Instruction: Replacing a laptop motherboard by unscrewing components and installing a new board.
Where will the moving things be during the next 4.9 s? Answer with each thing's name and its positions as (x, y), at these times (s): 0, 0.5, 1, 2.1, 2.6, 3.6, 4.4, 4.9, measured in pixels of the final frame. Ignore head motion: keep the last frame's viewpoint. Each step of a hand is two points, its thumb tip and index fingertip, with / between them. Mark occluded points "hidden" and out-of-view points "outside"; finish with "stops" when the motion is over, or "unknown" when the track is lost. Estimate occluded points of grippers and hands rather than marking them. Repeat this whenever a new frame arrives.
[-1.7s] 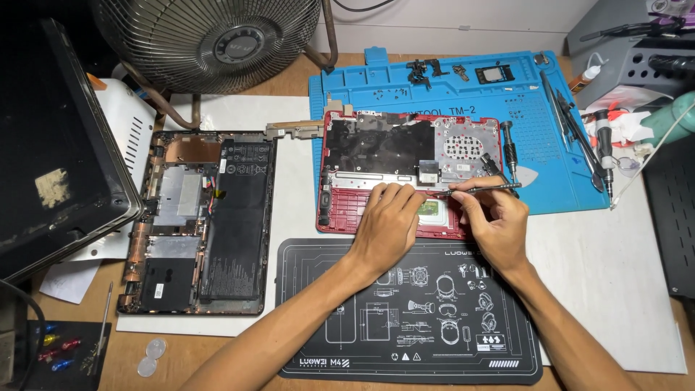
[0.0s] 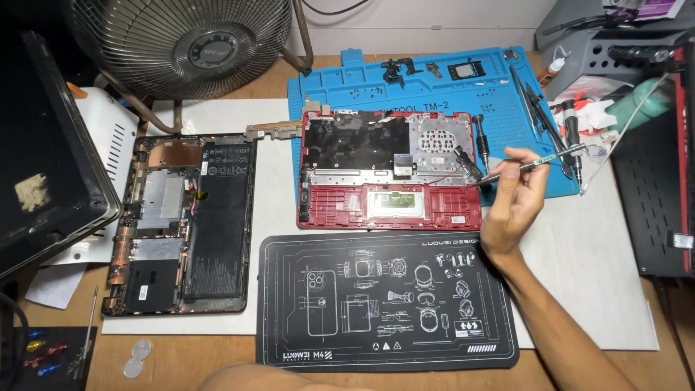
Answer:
thin metal pry tool: (527, 166) (530, 166) (498, 161) (458, 180) (458, 180) (462, 181) (460, 183) (497, 182)
right hand: (518, 165)/(513, 153) (511, 162)/(516, 149) (489, 158)/(494, 150) (450, 180)/(451, 176) (443, 179)/(444, 179) (445, 180)/(445, 182) (443, 181)/(443, 182) (479, 175)/(479, 172)

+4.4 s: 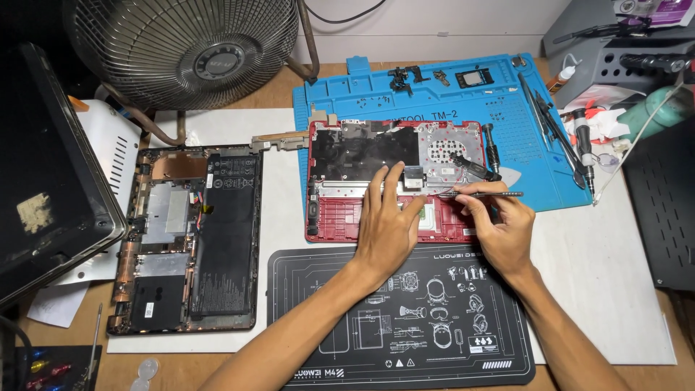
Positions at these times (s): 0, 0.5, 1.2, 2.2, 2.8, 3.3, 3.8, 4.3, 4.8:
thin metal pry tool: (478, 194) (517, 194) (504, 191) (499, 195) (498, 194) (488, 202) (513, 194) (516, 188) (514, 197)
small black laptop speaker with wire: (474, 168) (474, 168) (474, 168) (471, 166) (478, 168) (484, 181) (490, 182) stops
black precision screwdriver: (492, 150) (492, 150) (492, 150) (493, 148) (500, 153) (504, 154) (504, 154) (537, 163) (542, 164)
left hand: (411, 207)/(421, 203) (412, 208)/(422, 202) (412, 210)/(422, 202) (457, 246)/(425, 203) (456, 234)/(424, 196) stops
right hand: (461, 192)/(461, 193) (499, 187)/(497, 184) (492, 181)/(498, 172) (488, 183)/(495, 173) (489, 185)/(496, 171) (481, 198)/(498, 202) (519, 183)/(501, 171) (529, 190)/(509, 182) (520, 181)/(506, 172)

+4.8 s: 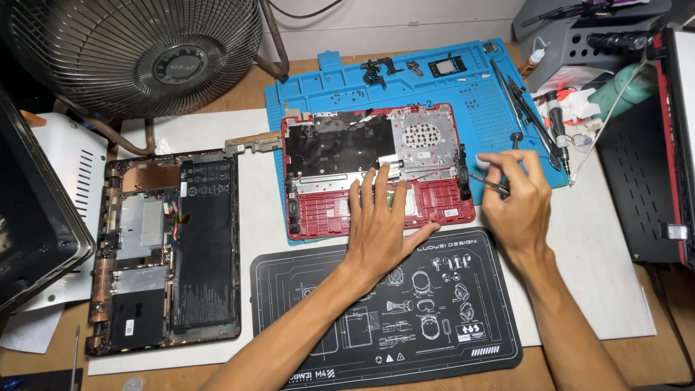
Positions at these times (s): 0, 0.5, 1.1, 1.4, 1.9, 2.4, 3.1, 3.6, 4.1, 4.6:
thin metal pry tool: (491, 185) (471, 176) (493, 168) (479, 170) (468, 173) (464, 174) (469, 175) (469, 174) (474, 174) (523, 167)
left hand: (437, 227)/(403, 186) (436, 226)/(405, 186) (435, 225)/(406, 188) (435, 225)/(406, 188) (432, 224)/(409, 187) (433, 223)/(410, 186) (436, 224)/(415, 183) stops
right hand: (495, 168)/(482, 160) (472, 175)/(463, 161) (485, 165)/(493, 161) (476, 168)/(485, 164) (462, 172)/(470, 168) (458, 175)/(463, 171) (458, 175)/(463, 173) (460, 174)/(466, 170) (462, 173)/(468, 171) (523, 168)/(509, 164)

